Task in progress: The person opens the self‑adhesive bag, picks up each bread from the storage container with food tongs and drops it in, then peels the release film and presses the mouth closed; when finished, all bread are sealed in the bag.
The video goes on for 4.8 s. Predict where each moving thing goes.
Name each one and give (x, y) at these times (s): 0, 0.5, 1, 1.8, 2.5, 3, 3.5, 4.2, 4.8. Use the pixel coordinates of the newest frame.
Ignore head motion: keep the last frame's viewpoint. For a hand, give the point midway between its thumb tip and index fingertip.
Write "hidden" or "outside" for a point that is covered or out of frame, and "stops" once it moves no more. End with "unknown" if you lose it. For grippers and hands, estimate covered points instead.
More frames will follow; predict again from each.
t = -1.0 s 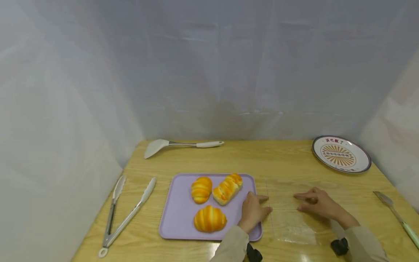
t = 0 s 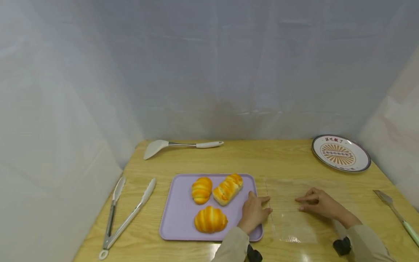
clear plastic self-adhesive bag: (302, 212) (303, 211) (305, 206) (300, 205) (303, 204) stops
metal food tongs with white tips: (130, 217) (130, 217) (130, 217) (130, 217) (130, 217) (130, 217) (126, 213) (133, 210) (161, 200)
left hand: (264, 200) (263, 200) (263, 199) (262, 199) (204, 188) (124, 203) (119, 213) (127, 206) (154, 196)
right hand: (289, 202) (292, 200) (301, 194) (300, 193) (304, 191) (306, 189) stops

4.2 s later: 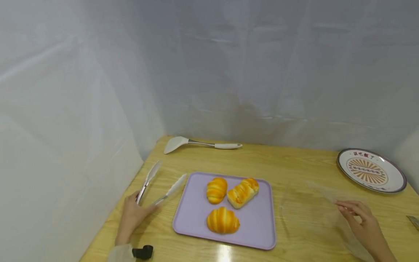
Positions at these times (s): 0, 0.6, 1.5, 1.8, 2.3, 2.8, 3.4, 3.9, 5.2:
metal food tongs with white tips: (151, 201) (177, 195) (182, 197) (180, 194) (196, 190) (236, 196) (260, 203) (276, 206) (294, 214)
small striped croissant: (217, 190) (217, 190) (217, 189) (214, 185) (232, 176) (272, 189) (296, 200) (308, 205) (321, 213)
left hand: (146, 196) (171, 191) (178, 192) (176, 191) (190, 187) (226, 192) (245, 197) (261, 201) (280, 206)
right hand: (328, 203) (328, 202) (326, 201) (325, 201) (324, 202) (324, 201) (324, 201) (315, 199) (306, 200)

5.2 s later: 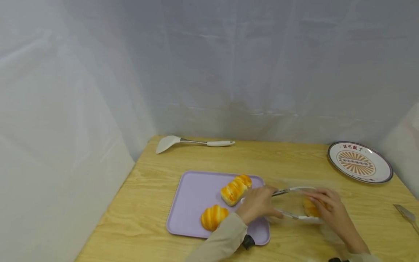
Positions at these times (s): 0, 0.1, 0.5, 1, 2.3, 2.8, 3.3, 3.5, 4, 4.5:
metal food tongs with white tips: (287, 208) (285, 207) (274, 206) (227, 197) (208, 196) (225, 195) (247, 192) (255, 195) (252, 201) (248, 203)
oblong glazed bread loaf: (236, 189) (236, 189) (236, 189) (236, 189) (239, 186) (259, 187) (282, 194) (286, 196) stops
left hand: (273, 202) (272, 201) (260, 201) (218, 194) (200, 194) (213, 192) (237, 188) (244, 189) (240, 196) (237, 199)
right hand: (298, 194) (300, 195) (304, 194) (309, 192) stops

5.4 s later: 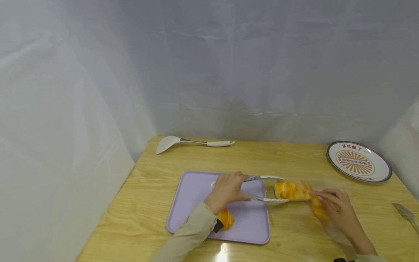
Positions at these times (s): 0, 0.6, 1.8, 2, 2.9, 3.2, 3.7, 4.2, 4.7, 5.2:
metal food tongs with white tips: (253, 191) (224, 195) (171, 227) (171, 230) (204, 209) (225, 202) (245, 201) (253, 206) (249, 206) (255, 212)
plump striped croissant: (225, 219) (225, 219) (225, 219) (225, 219) (247, 193) (269, 191) (287, 196) (294, 203) (291, 204) (297, 209)
left hand: (243, 187) (216, 192) (166, 221) (165, 225) (197, 205) (218, 199) (234, 198) (240, 201) (236, 202) (242, 207)

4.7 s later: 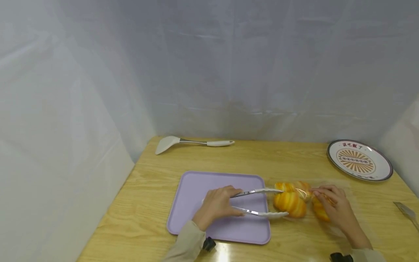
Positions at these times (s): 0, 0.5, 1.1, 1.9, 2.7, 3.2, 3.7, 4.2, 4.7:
metal food tongs with white tips: (249, 206) (255, 212) (249, 204) (253, 210) (161, 200) (139, 204) (136, 206) (137, 210) (137, 210)
plump striped croissant: (290, 204) (296, 208) (294, 208) (300, 212) stops
left hand: (236, 202) (242, 207) (238, 197) (238, 204) (160, 194) (134, 202) (132, 205) (137, 196) (248, 210)
right hand: (305, 189) (304, 190) (304, 190) (305, 190) (305, 190) (304, 190) (304, 189) (299, 165) (270, 164)

